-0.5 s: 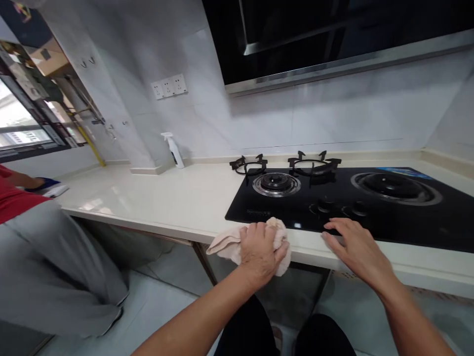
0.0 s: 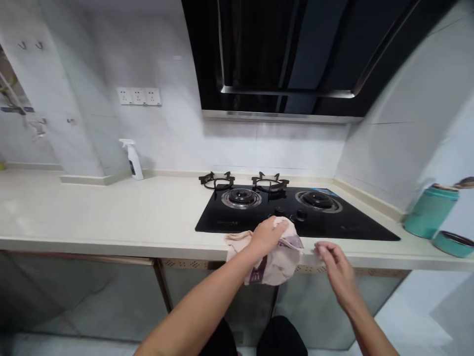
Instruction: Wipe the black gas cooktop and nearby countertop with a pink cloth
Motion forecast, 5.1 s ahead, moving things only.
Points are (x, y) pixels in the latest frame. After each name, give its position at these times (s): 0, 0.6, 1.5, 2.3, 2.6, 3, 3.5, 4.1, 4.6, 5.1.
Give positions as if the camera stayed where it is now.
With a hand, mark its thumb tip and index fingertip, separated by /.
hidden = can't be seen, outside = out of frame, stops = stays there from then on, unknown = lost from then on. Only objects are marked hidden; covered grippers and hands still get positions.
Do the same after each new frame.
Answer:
pink cloth with purple pattern: (271, 252) (315, 278) (393, 337) (406, 282) (391, 231) (363, 231) (253, 242) (292, 252) (387, 255) (284, 252)
left hand: (286, 225)/(285, 230) (314, 241)/(307, 245) (360, 288)/(356, 298) (352, 255)/(354, 243) (238, 217)/(237, 216) (214, 223)/(212, 219) (211, 219)/(213, 218) (213, 221)/(213, 221) (216, 221)/(215, 222) (216, 220)/(219, 222)
right hand: (317, 247)/(313, 246) (349, 275)/(338, 276) (404, 304)/(400, 312) (419, 262)/(437, 261) (388, 218)/(414, 211) (359, 228)/(363, 221) (244, 252)/(249, 232) (303, 259)/(293, 257) (385, 269)/(384, 250) (284, 267)/(275, 243)

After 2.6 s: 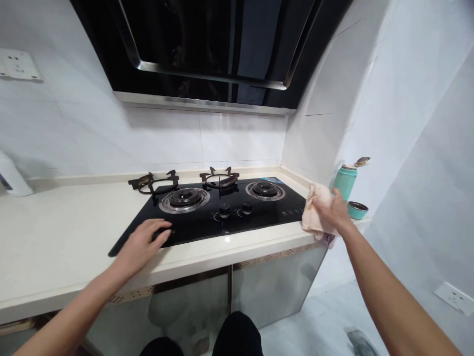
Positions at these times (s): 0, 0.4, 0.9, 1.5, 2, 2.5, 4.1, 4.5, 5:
pink cloth with purple pattern: (318, 213) (300, 216) (189, 257) (236, 255) (317, 234) (229, 257) (298, 258) (277, 260) (283, 254)
left hand: (169, 231)/(171, 228) (141, 244)/(143, 237) (134, 239)/(143, 236) (137, 241)/(143, 239) (140, 241)/(146, 240) (139, 240)/(150, 240) (159, 262)/(166, 250) (258, 245)/(263, 232) (260, 242)/(273, 231)
right hand: (316, 202)/(332, 193) (296, 214)/(300, 207) (176, 273)/(185, 245) (247, 260)/(235, 261) (317, 247)/(315, 230) (230, 272)/(219, 249) (299, 267)/(306, 254) (279, 261)/(285, 256) (289, 252)/(296, 252)

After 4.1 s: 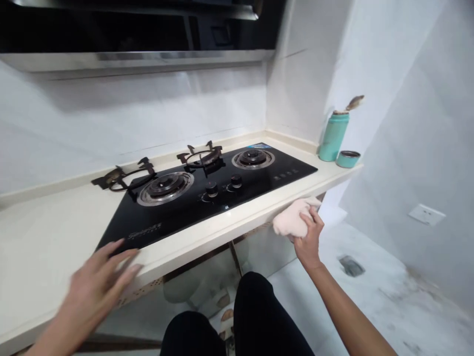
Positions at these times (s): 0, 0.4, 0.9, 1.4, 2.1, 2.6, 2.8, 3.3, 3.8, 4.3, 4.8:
pink cloth with purple pattern: (294, 219) (275, 225) (280, 218) (304, 208) (315, 209) (269, 237) (247, 251) (285, 219) (204, 275) (246, 249) (122, 329)
left hand: (148, 262)/(154, 247) (253, 217)/(256, 203) (255, 214)/(266, 199) (256, 215)/(277, 204) (260, 226)/(276, 216) (262, 224)/(276, 217) (264, 225)/(272, 218) (267, 225)/(272, 219) (268, 225)/(273, 220) (224, 247)/(232, 229) (138, 253)/(142, 233)
right hand: (296, 227)/(302, 214) (276, 226)/(281, 220) (285, 215)/(291, 213) (296, 212)/(304, 210) (315, 208)/(323, 208) unknown

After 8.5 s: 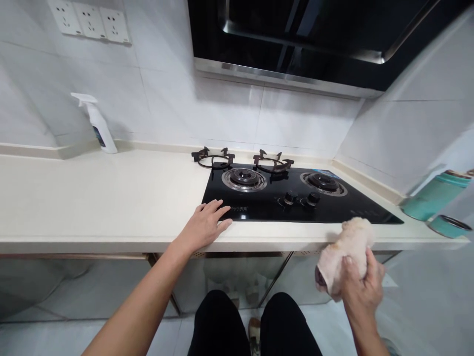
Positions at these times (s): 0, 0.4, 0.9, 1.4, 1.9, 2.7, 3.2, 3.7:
pink cloth with purple pattern: (344, 256) (289, 238) (219, 241) (318, 245) (218, 277) (159, 280) (201, 263) (223, 265)
left hand: (229, 220)/(229, 208) (228, 218)/(229, 208) (195, 198)/(196, 196) (264, 259)/(263, 252) (222, 290)/(221, 265) (158, 279)/(152, 273) (214, 263)/(197, 256) (225, 264)/(215, 255)
right hand: (343, 256)/(357, 246) (293, 242)/(293, 234) (207, 253)/(216, 233) (329, 228)/(324, 231) (238, 295)/(230, 289) (265, 228)/(263, 218) unknown

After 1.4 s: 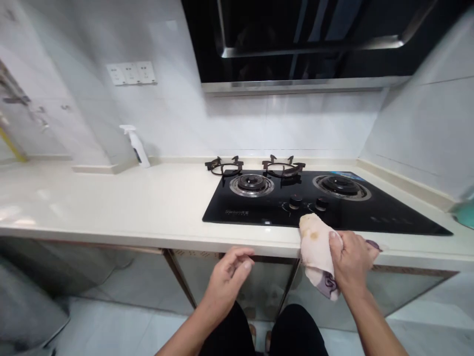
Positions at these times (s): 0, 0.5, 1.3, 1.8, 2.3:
pink cloth with purple pattern: (322, 254) (212, 274) (173, 274) (208, 263) (227, 267)
left hand: (250, 261)/(254, 255) (214, 287)/(218, 265) (171, 274)/(168, 268) (218, 264)/(205, 257) (229, 267)/(220, 257)
right hand: (333, 236)/(331, 239) (227, 293)/(221, 287) (266, 234)/(267, 224) unknown

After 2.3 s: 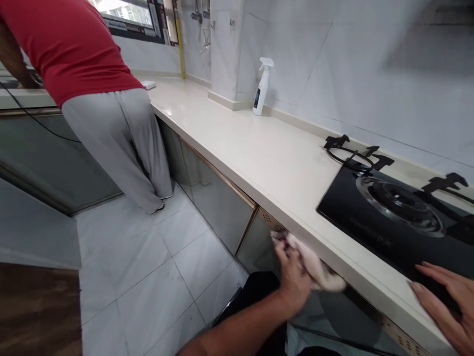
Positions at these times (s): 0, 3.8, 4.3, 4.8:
pink cloth with purple pattern: (310, 262) (263, 233) (326, 325) (227, 247)
left hand: (312, 264)/(305, 245) (262, 221)/(263, 220) (324, 292)/(315, 286) (230, 230)/(231, 232)
right hand: (415, 288)/(412, 270) (417, 277)/(407, 260) (418, 279)/(406, 260) (414, 277)/(406, 259)

